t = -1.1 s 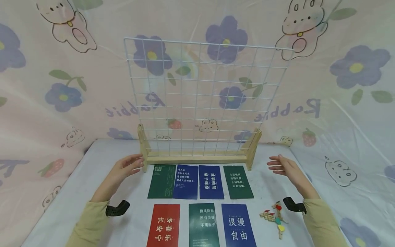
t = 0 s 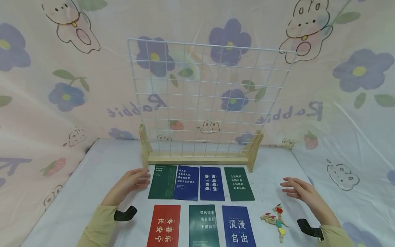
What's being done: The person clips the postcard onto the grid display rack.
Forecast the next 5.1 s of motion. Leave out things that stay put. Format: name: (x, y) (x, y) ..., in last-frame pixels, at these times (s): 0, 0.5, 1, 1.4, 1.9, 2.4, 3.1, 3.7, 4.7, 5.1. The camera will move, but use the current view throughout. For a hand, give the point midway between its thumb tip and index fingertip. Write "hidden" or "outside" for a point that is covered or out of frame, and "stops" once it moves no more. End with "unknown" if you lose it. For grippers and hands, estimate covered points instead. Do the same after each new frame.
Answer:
left hand: (148, 172) (151, 175) (154, 176) (155, 176) (156, 177) (156, 177) (156, 177) (155, 178) stops
right hand: (290, 180) (291, 184) (290, 186) (291, 187) (290, 188) (291, 188) (290, 193) stops

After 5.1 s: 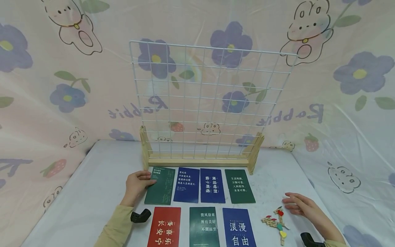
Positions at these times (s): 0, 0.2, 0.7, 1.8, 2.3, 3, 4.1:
dark green postcard: (160, 186) (161, 185) (161, 184) (162, 184) (162, 183) (161, 184) (164, 178)
green heart wooden clip: (278, 209) (278, 209) (278, 209) (278, 209) (277, 209) (274, 205) (268, 193)
right hand: (291, 197) (291, 197) (290, 202) (283, 206) (281, 205) (277, 203) (271, 192)

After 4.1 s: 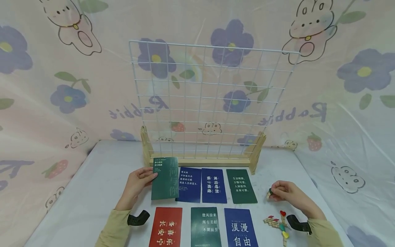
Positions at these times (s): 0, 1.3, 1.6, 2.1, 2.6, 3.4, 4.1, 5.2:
dark green postcard: (165, 178) (166, 173) (167, 169) (171, 161) (172, 154) (171, 139) (173, 122) (167, 99)
green heart wooden clip: (270, 193) (254, 180) (250, 176) (243, 164) (234, 151) (214, 129) (204, 110) (192, 83)
left hand: (155, 172) (155, 167) (156, 164) (159, 155) (160, 149) (159, 133) (160, 116) (153, 92)
right hand: (273, 192) (257, 179) (253, 174) (246, 161) (237, 149) (217, 126) (207, 106) (196, 78)

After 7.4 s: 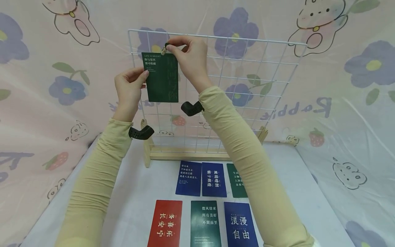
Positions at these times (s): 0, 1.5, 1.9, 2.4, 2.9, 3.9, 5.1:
left hand: (148, 68) (147, 67) (147, 67) (147, 68) (143, 68) (153, 95) (177, 151)
right hand: (168, 42) (159, 42) (162, 44) (173, 48) (180, 59) (209, 87) (251, 136)

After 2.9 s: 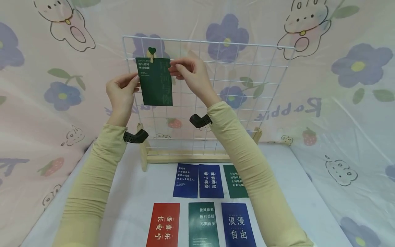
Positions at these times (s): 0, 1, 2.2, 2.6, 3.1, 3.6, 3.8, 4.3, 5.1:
left hand: (139, 73) (148, 98) (173, 153) (173, 161) (172, 166) (173, 169) (174, 169) (177, 168) (179, 169)
right hand: (174, 63) (203, 89) (245, 137) (255, 147) (264, 162) (267, 174) (269, 180) (275, 187) (283, 194)

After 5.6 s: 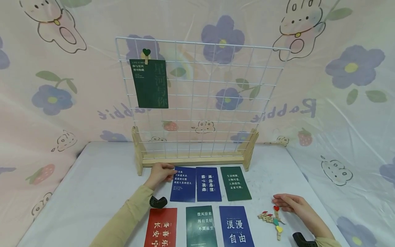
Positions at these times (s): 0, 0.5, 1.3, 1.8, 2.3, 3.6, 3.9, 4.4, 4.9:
blue postcard with small text: (184, 184) (184, 184) (182, 185) (182, 185) (180, 183) (180, 177) stops
red heart wooden clip: (276, 211) (276, 211) (276, 211) (276, 211) (276, 211) (276, 208) (276, 208) (272, 205) (270, 203)
right hand: (280, 197) (280, 198) (280, 198) (281, 198) (279, 203) (279, 207) (279, 206) (276, 204) (274, 202)

